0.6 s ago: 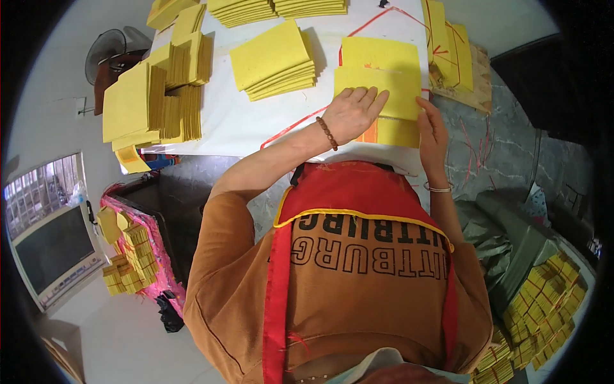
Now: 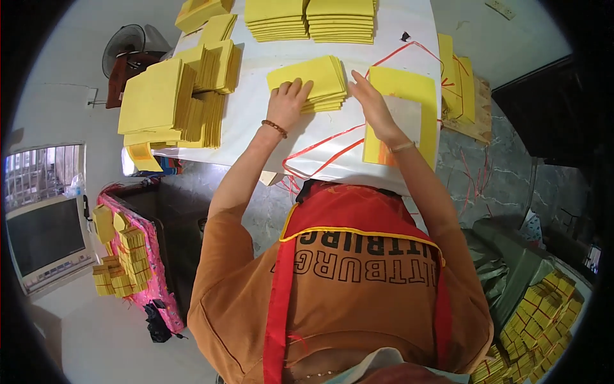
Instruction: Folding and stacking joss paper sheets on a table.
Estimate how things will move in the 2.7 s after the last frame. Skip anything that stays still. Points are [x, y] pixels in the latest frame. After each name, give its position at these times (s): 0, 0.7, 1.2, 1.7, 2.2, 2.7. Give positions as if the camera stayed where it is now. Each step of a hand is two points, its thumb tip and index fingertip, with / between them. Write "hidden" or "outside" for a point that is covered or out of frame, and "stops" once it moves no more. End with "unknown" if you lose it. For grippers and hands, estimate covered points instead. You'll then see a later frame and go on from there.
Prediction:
stack of folded yellow joss paper: [310, 88] [311, 85] [304, 82] [289, 81] [302, 82] [280, 63]
left hand: [297, 99]/[307, 80] [293, 86]/[287, 92] [290, 88]/[281, 84] [284, 108]/[260, 70] [295, 115]/[281, 73] [275, 88]/[242, 66]
right hand: [351, 85]/[351, 72] [336, 83]/[339, 80] [339, 84]/[344, 81] [320, 102]/[332, 57] [320, 105]/[338, 63] [318, 83]/[318, 73]

